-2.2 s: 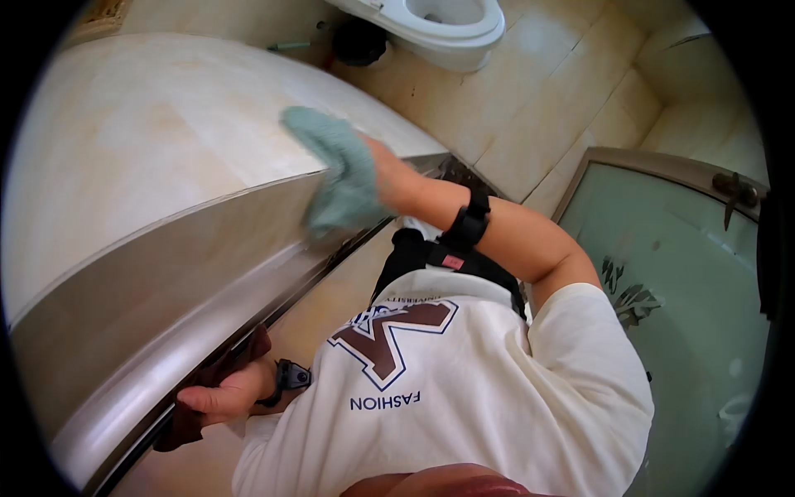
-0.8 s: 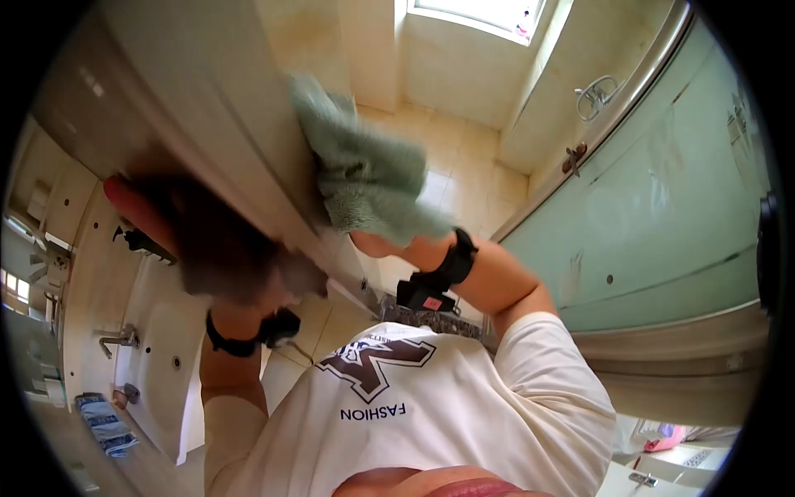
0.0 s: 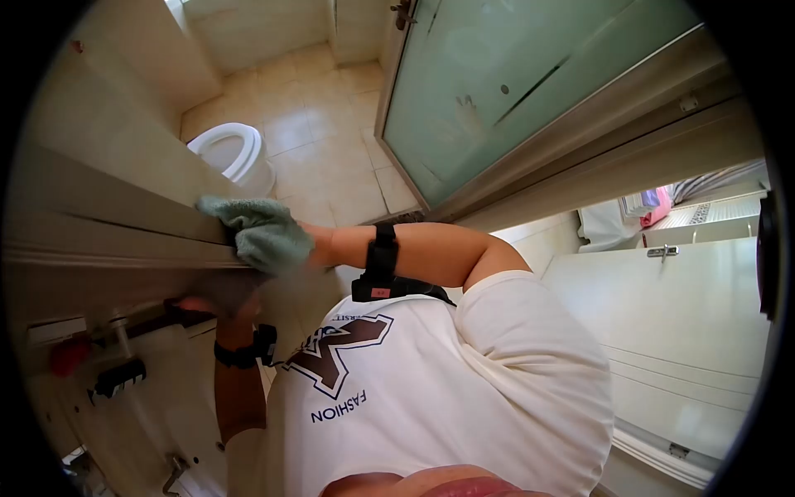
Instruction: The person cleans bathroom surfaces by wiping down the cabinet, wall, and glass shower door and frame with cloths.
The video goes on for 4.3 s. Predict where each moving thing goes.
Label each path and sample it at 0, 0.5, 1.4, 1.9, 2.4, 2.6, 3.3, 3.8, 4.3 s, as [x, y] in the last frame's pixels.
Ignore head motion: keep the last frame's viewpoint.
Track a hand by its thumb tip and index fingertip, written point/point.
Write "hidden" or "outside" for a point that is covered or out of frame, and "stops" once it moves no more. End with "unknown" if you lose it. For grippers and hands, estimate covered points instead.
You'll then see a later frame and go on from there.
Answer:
light green cloth: [261, 230] [621, 96] [637, 81] [638, 94] [639, 109] [610, 140] [665, 130] [659, 132] [617, 141]
dark brown cloth: [217, 298] [281, 296] [469, 100] [454, 86] [454, 87] [448, 88] [454, 89] [637, 105] [580, 93]
left hand: [210, 283]/[234, 231] [289, 291]/[276, 273] [467, 104]/[468, 91] [451, 86]/[457, 80] [449, 88]/[456, 80] [445, 87]/[451, 81] [451, 87]/[452, 81] [627, 95]/[637, 92] [585, 116]/[596, 102]
right hand: [245, 235]/[220, 208] [645, 106]/[636, 89] [615, 85]/[631, 76] unknown

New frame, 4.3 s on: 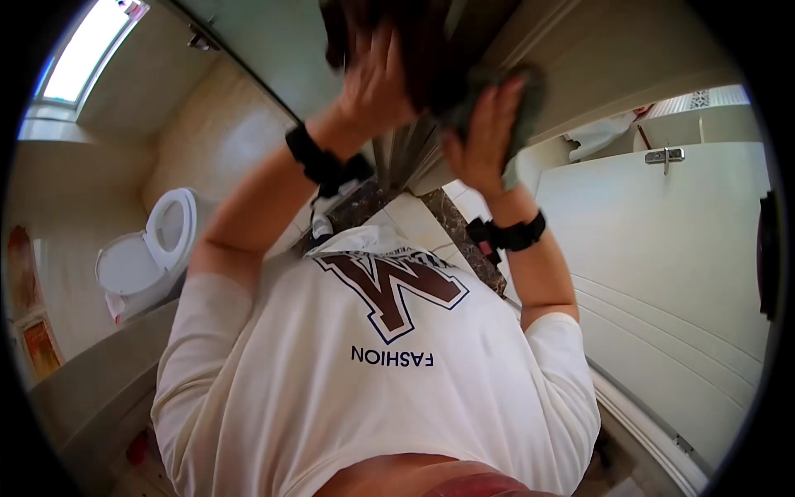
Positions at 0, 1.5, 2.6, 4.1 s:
light green cloth: [503, 106] [675, 53] [661, 129] [520, 118]
dark brown cloth: [397, 43] [405, 71] [415, 73] [415, 72]
left hand: [431, 76]/[436, 41] [433, 102]/[439, 82] [439, 108]/[447, 89] [444, 105]/[447, 77]

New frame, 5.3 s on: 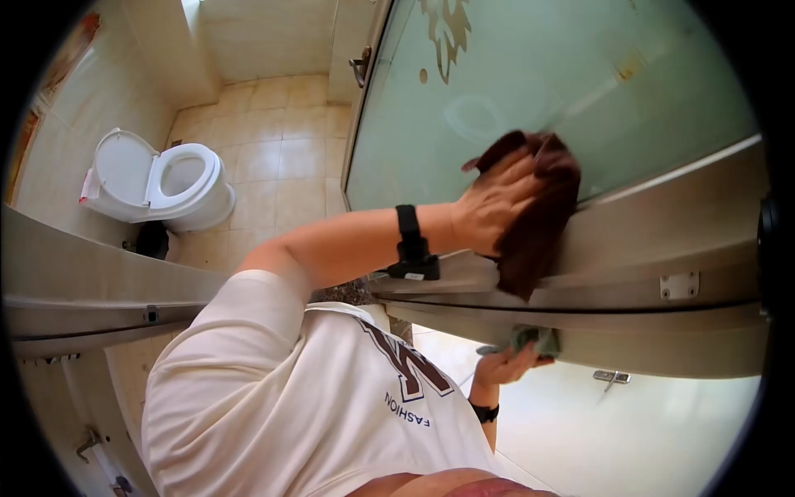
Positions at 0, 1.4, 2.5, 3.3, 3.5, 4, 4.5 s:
light green cloth: [528, 340] [548, 312] hidden [346, 81] [320, 91] [275, 107] [288, 104]
dark brown cloth: [537, 205] [443, 16] [430, 65] outside outside [301, 1] outside
frosted glass door with metal frame: [534, 93] [534, 93] [544, 98] [470, 53] [442, 22] [341, 73] [408, 22]
left hand: [538, 235]/[567, 192] [442, 5]/[449, 2] [440, 64]/[456, 68] outside outside outside outside
right hand: [512, 349]/[535, 336] [581, 323]/[611, 341] [560, 427]/[546, 441] [362, 87]/[375, 91] [335, 96]/[342, 101] [286, 113]/[295, 114] [295, 103]/[301, 114]

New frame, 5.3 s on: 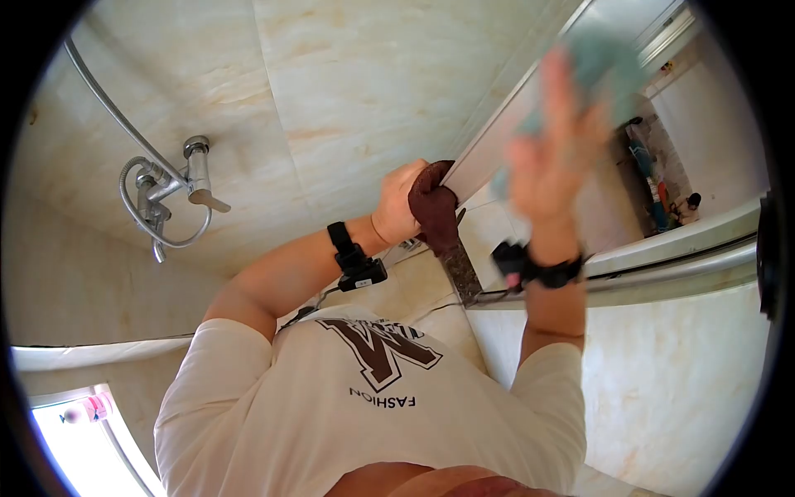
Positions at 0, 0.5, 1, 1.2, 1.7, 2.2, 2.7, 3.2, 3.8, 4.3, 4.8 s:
light green cloth: [584, 84] [456, 179] [489, 90] [435, 190] [417, 222] [414, 217] [397, 202] [392, 222] [396, 198] [438, 235] [439, 242]
dark brown cloth: [435, 205] [412, 203] [397, 212] [387, 198] [387, 180] [387, 162] [365, 89] [386, 185] [424, 91] [326, 208] [349, 250]
frosted glass door with metal frame: [509, 130] [523, 97] [523, 41] [507, 77] [508, 97] [510, 88] [475, 115] [476, 124] [494, 136] [464, 181] [464, 181]
left hand: [446, 201]/[449, 173] [436, 192]/[430, 178] [409, 208]/[404, 193] [405, 209]/[401, 190] outside [396, 144]/[387, 129] [392, 110]/[378, 91] [388, 171]/[367, 150] [434, 54]/[411, 30] [316, 204]/[319, 192] [353, 229]/[365, 217]
right hand: [490, 135]/[532, 73] [431, 218]/[413, 187] [469, 90]/[554, 52] [439, 196]/[456, 175] [422, 217]/[424, 213] [421, 215]/[423, 208] [401, 201]/[405, 196] [399, 197]/[403, 189] [399, 196]/[404, 192] [467, 218]/[452, 209] [466, 234]/[445, 221]

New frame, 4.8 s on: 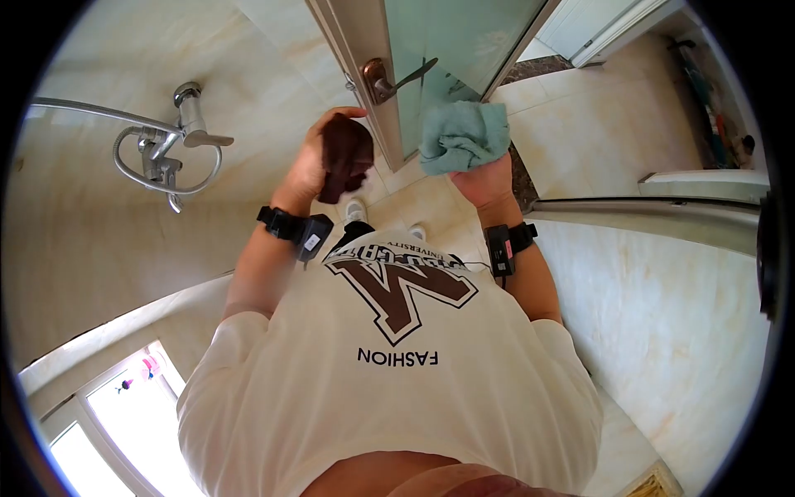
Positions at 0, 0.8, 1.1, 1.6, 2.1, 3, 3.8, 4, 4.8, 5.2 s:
light green cloth: [463, 137] [457, 143] [461, 131] [450, 127] [415, 80] [422, 80] [424, 76] [425, 77] hidden hidden
dark brown cloth: [345, 155] [398, 142] [411, 189] [260, 50] outside outside outside outside outside outside
frosted glass door with metal frame: [447, 43] [447, 43] [447, 43] [447, 43] [466, 3] outside outside outside hidden hidden
left hand: [345, 131]/[362, 116] [407, 142]/[410, 124] [423, 197]/[422, 180] [195, 57]/[222, 23] outside outside outside outside outside outside
right hand: [497, 126]/[468, 111] [442, 137]/[425, 117] [450, 146]/[445, 121] [444, 113]/[429, 110] [406, 66]/[405, 62] [439, 58]/[424, 57] [428, 70]/[425, 77] [423, 69]/[424, 73] unknown

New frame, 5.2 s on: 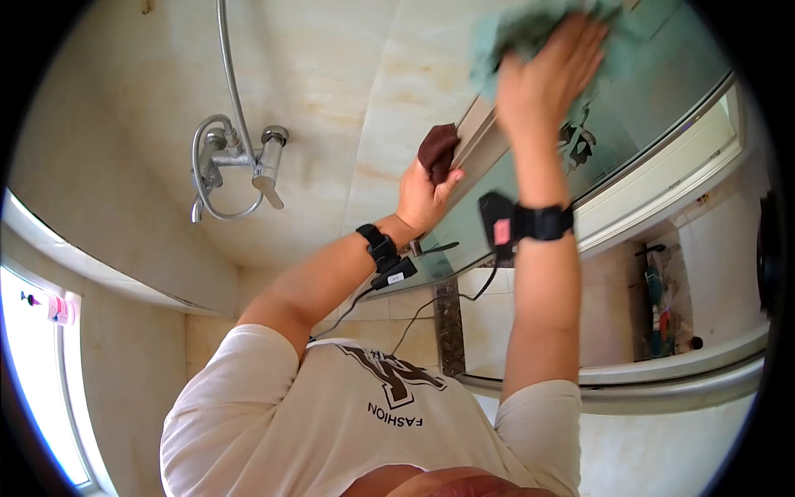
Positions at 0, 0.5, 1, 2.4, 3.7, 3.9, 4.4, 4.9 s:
light green cloth: [547, 47] [583, 55] [559, 142] [432, 258] stops
dark brown cloth: [437, 150] [438, 152] [467, 154] [560, 51] [283, 41] [395, 158] outside [407, 61]
frosted glass door with metal frame: [596, 130] [613, 138] [638, 104] [566, 163] [564, 167] [563, 162] [565, 167] [562, 172]
left hand: [467, 172]/[449, 137] [468, 175]/[451, 155] [467, 153]/[483, 159] [562, 61]/[554, 77] [285, 63]/[279, 37] [379, 163]/[391, 151] outside [390, 79]/[407, 60]
right hand: [507, 43]/[577, 5] [556, 66]/[564, 59] [519, 125]/[521, 112] [432, 259]/[431, 247] [431, 254]/[429, 243] [428, 256]/[427, 241] [430, 253]/[430, 242] [431, 256]/[431, 247]

